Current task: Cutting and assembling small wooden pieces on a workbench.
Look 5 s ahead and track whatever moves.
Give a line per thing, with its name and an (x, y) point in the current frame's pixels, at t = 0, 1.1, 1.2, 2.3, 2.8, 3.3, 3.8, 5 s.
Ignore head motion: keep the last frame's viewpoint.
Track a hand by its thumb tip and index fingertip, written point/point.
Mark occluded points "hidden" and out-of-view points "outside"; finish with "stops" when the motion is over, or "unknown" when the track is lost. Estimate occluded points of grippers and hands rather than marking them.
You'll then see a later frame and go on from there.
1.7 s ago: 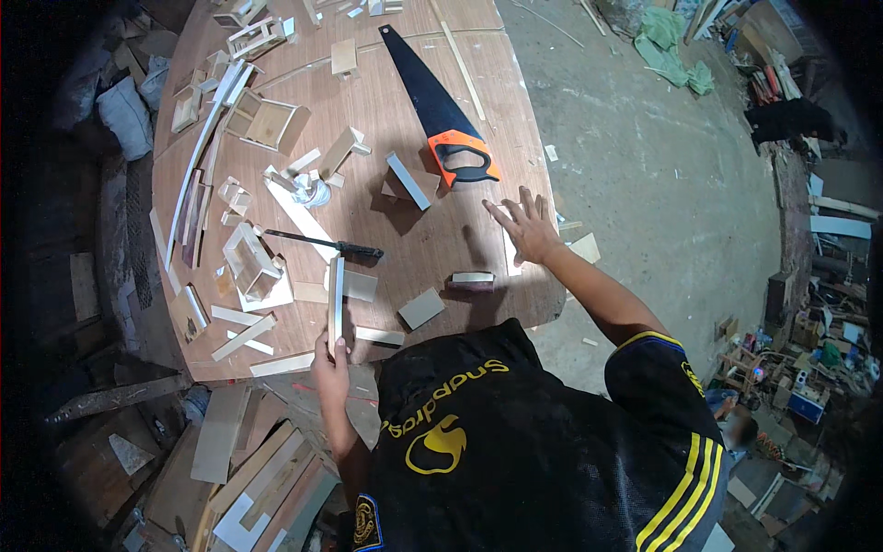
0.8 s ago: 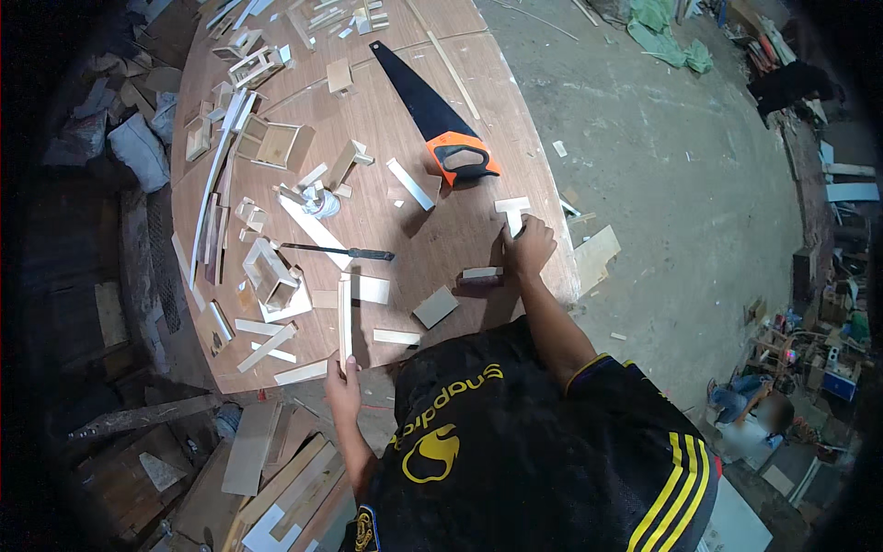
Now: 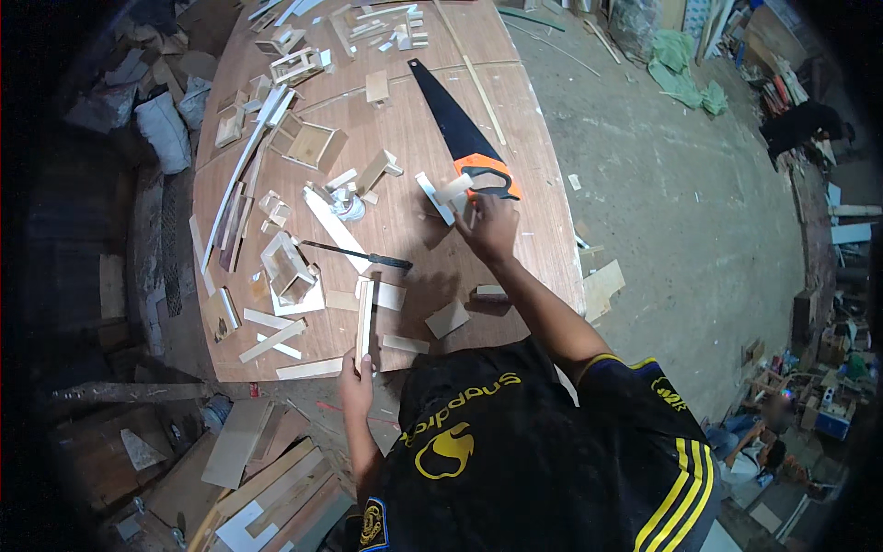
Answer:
long pale wooden strip: (364, 326) (360, 336) (360, 336) (373, 313) (375, 303) (355, 221) (488, 220) (504, 204)
T-shaped wooden piece: (458, 197) (425, 198) (426, 199) (438, 196) stops
left hand: (366, 356)/(362, 351) (364, 364)/(364, 364) (364, 364)/(363, 364) (371, 353)/(360, 342) (378, 338)/(367, 331) (377, 217)/(361, 211) (390, 225)/(400, 223) (415, 221)/(410, 216)
right hand: (458, 214)/(473, 201) (437, 208)/(437, 190) (438, 208)/(437, 190) (506, 202)/(500, 183) (512, 201)/(510, 182) (472, 269)/(461, 208) (537, 227)/(528, 210) (530, 213)/(515, 197)

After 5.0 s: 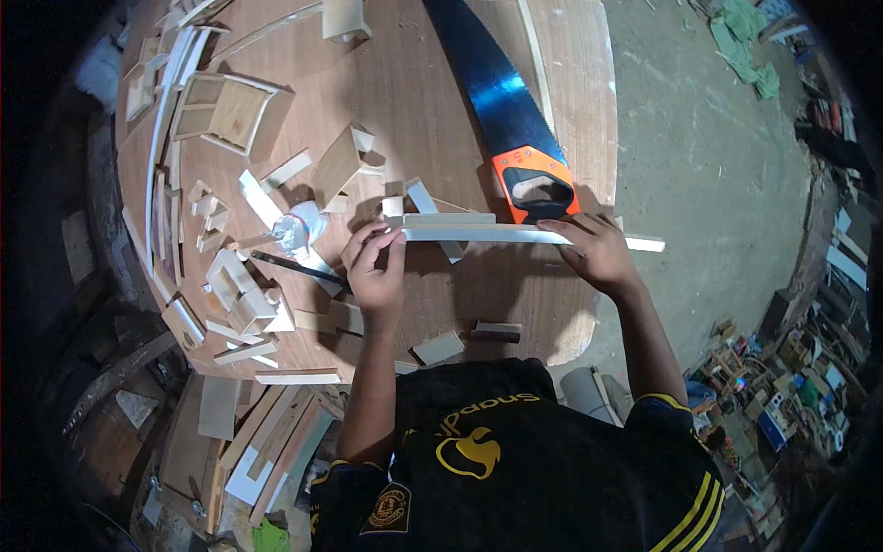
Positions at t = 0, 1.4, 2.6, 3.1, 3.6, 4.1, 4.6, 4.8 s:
long pale wooden strip: (531, 236) (524, 232) (530, 235) (596, 313) (592, 396) (506, 450) (500, 411) (526, 405)
left hand: (400, 241)/(393, 232) (401, 244)/(393, 238) (400, 250)/(394, 241) (496, 327)/(502, 307) (500, 412)/(502, 402) (430, 437)/(422, 433) (436, 440)/(426, 436) (459, 438)/(449, 436)
right hand: (562, 248)/(548, 224) (532, 249)/(512, 222) (534, 251)/(513, 225) (548, 324)/(532, 306) (536, 414)/(519, 408) (571, 474)/(584, 472) (561, 470)/(564, 466) (582, 456)/(588, 455)

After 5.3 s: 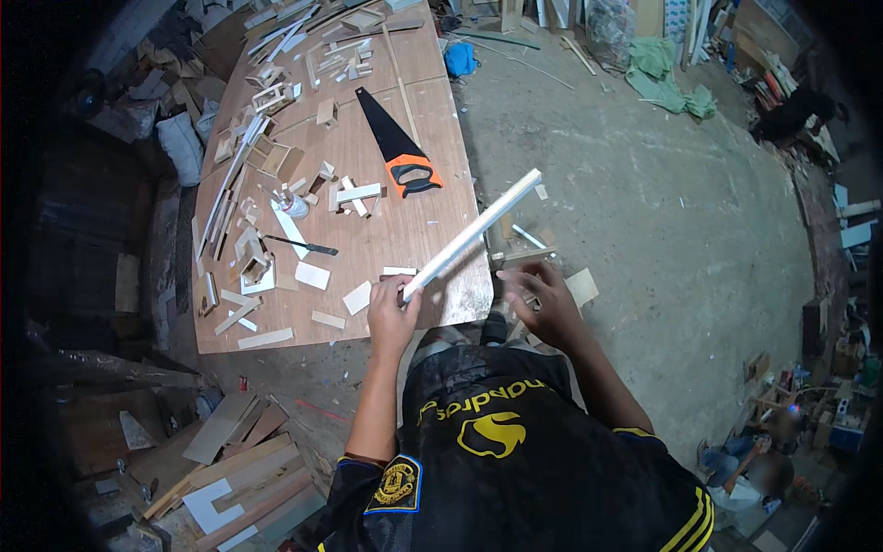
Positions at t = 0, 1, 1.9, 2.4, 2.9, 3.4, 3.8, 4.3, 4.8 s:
hand saw with orange handle: (395, 142) (392, 142) (453, 118) (490, 170) (483, 179) (476, 173) (475, 171) (474, 170) (476, 189)
long pale wooden strip: (472, 232) (493, 219) (492, 216) (509, 216) (513, 217) (511, 215) (514, 216) (514, 217) (516, 223)
left hand: (417, 291)/(407, 282) (454, 240)/(451, 227) (469, 233)/(466, 226) (482, 223)/(479, 216) (477, 228)/(474, 223) (478, 227)/(477, 221) (476, 224)/(478, 217) (478, 227)/(472, 220) (468, 230)/(473, 224)
right hand: (513, 298)/(504, 275) (421, 203)/(413, 188) (491, 191)/(498, 187) (512, 237)/(520, 238) (498, 238)/(509, 236) (488, 232)/(502, 230) (479, 229)/(495, 227) (482, 228)/(493, 226) (482, 247)/(491, 247)

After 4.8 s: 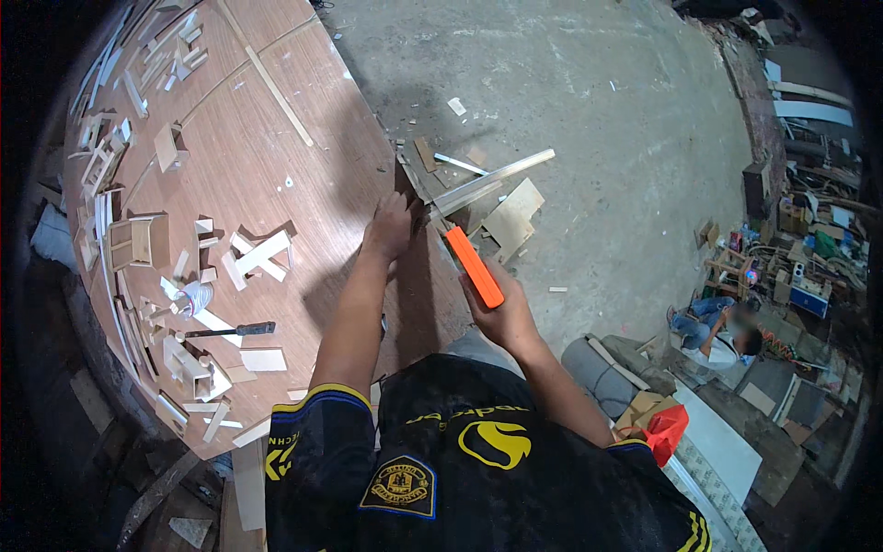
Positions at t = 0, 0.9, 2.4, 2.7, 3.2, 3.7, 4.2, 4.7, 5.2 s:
hand saw with orange handle: (446, 229) (483, 256) (472, 252) (472, 253) (470, 249) (478, 273) (505, 293) (506, 296) (505, 280)
left hand: (409, 217)/(413, 206) (421, 213)/(412, 203) (415, 214)/(418, 203) (423, 213)/(419, 204) (412, 208)/(409, 197) (412, 208)/(410, 196) (418, 207)/(414, 196) (427, 206)/(416, 197) (428, 205)/(420, 196)
right hand: (463, 283)/(474, 277) (512, 331)/(522, 330) (502, 315)/(510, 315) (498, 317)/(507, 315) (495, 310)/(505, 308) (503, 339)/(517, 340) (532, 366)/(544, 366) (536, 368)/(549, 365) (544, 359)/(558, 361)

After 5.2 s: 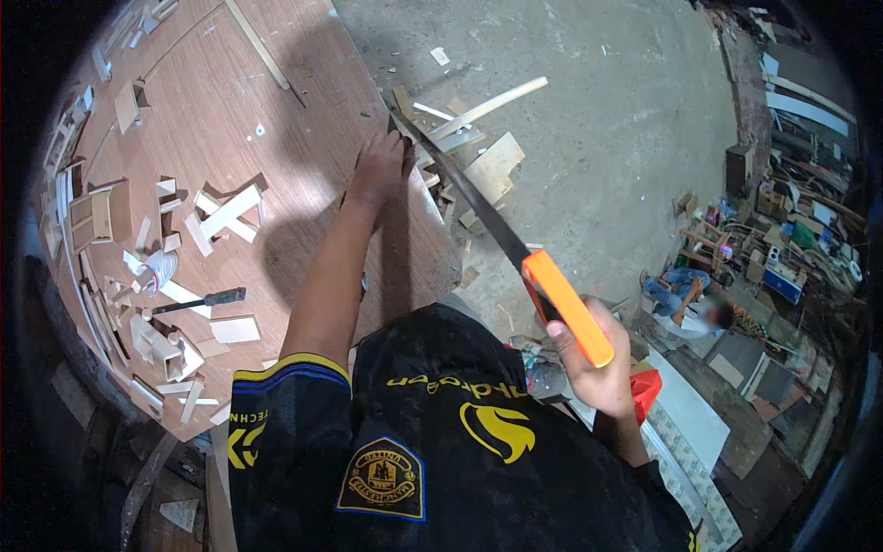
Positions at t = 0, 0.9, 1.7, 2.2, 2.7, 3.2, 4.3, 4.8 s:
hand saw with orange handle: (508, 240) (449, 168) (450, 180) (521, 302) (528, 295) (522, 264) (490, 225) (480, 225)
right hand: (549, 326)/(563, 329) (475, 221)/(484, 217) (474, 234)/(480, 233) (549, 383)/(563, 387) (563, 389)/(577, 378) (560, 362)/(574, 349) (521, 306)/(530, 296) (524, 309)/(526, 288)

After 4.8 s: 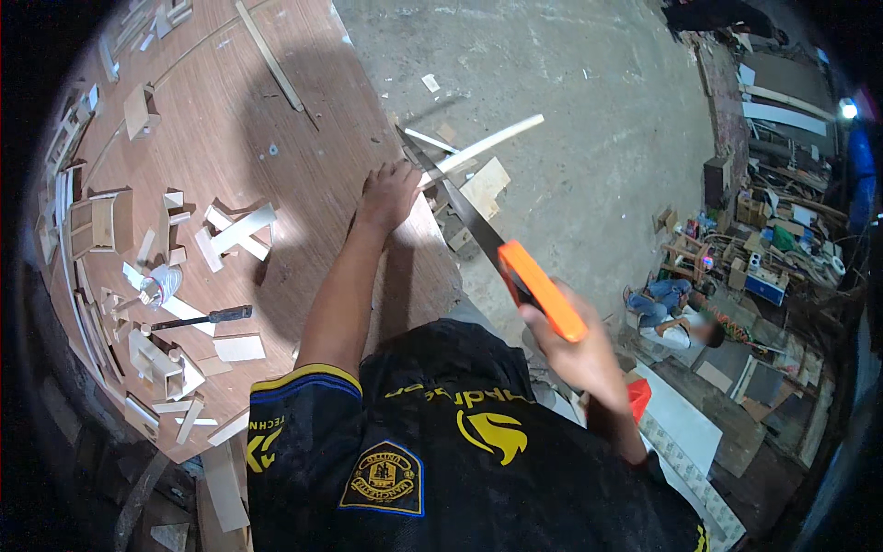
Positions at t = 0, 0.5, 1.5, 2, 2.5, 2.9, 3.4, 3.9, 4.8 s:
hand saw with orange handle: (491, 243) (499, 245) (516, 251) (488, 241) (516, 266) (506, 240) (489, 215) stops
left hand: (418, 188)/(414, 176) (419, 187)/(414, 172) (425, 190)/(422, 175) (418, 194)/(413, 179) (417, 195)/(410, 181) (424, 197)/(416, 181) (427, 196)/(418, 186) (395, 163)/(380, 152) (390, 165)/(376, 154)
right hand: (532, 317)/(533, 298) (531, 310)/(534, 298) (552, 311)/(553, 300) (527, 314)/(527, 294) (555, 325)/(554, 308) (546, 305)/(549, 295) (523, 272)/(527, 260) (519, 282)/(520, 260) (536, 281)/(545, 269)

